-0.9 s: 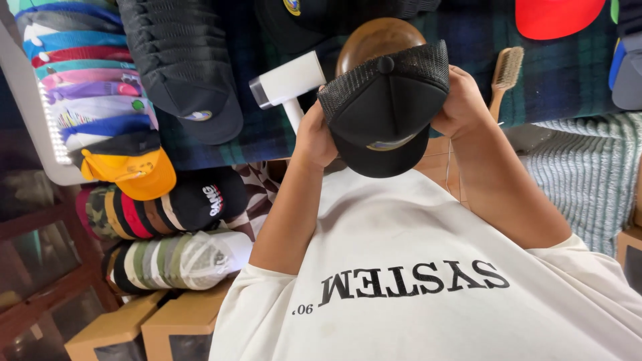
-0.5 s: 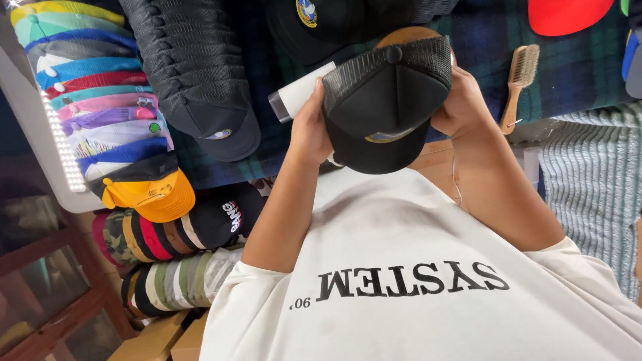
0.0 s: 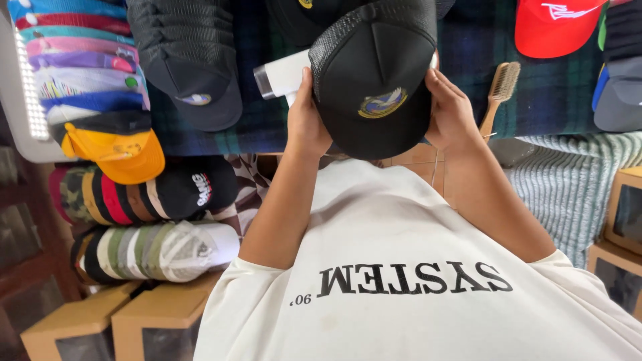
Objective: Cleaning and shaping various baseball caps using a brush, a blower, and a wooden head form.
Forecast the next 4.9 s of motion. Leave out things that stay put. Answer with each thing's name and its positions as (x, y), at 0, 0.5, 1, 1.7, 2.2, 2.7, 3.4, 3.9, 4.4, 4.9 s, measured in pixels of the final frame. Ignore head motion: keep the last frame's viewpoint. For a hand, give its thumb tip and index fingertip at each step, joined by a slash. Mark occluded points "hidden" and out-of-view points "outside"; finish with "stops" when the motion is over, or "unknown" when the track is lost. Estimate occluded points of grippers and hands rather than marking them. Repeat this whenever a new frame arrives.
black mesh trucker cap with blue and yellow logo: (374, 78) (402, 144) (347, 167) (203, 108) (203, 101) (196, 97) (200, 92) stops
black mesh trucker cap with blue and yellow logo: (304, 15) (304, 15) (304, 15) (304, 15) (304, 15) (304, 15) (304, 15) outside (411, 22) (366, 101)
left hand: (305, 66)/(336, 63) (331, 137)/(357, 131) (282, 172)/(309, 169) (142, 101)/(168, 105) (159, 108)/(160, 102) (156, 97)/(155, 91) (205, 81)/(210, 68) outside/(265, 7) (347, 34)/(341, 32) (299, 120)/(298, 121)
right hand: (430, 67)/(415, 69) (459, 104)/(435, 110) (392, 121)/(385, 147) (232, 106)/(246, 101) (236, 100)/(252, 94) (227, 88)/(246, 89) (311, 44)/(310, 32) (452, 28)/(442, 21) (467, 15)/(450, 2) (442, 80)/(439, 48)

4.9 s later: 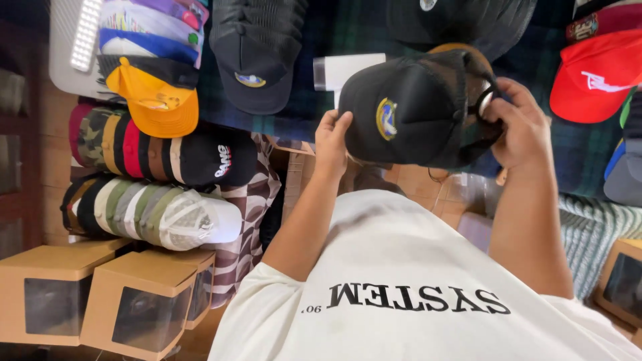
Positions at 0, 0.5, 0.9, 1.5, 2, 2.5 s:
black mesh trucker cap with blue and yellow logo: (416, 112) (413, 134) (448, 107) (446, 104) (459, 94) (452, 85)
left hand: (348, 114)/(345, 116) (360, 129)/(360, 125) (403, 113)/(389, 128) (431, 151)/(420, 156) (428, 143)/(385, 124) (394, 135)/(373, 108)
right hand: (492, 110)/(495, 82) (483, 132)/(484, 116) (510, 73)/(508, 59) (451, 41)/(444, 40) (515, 65)/(497, 50) (513, 66)/(510, 52)

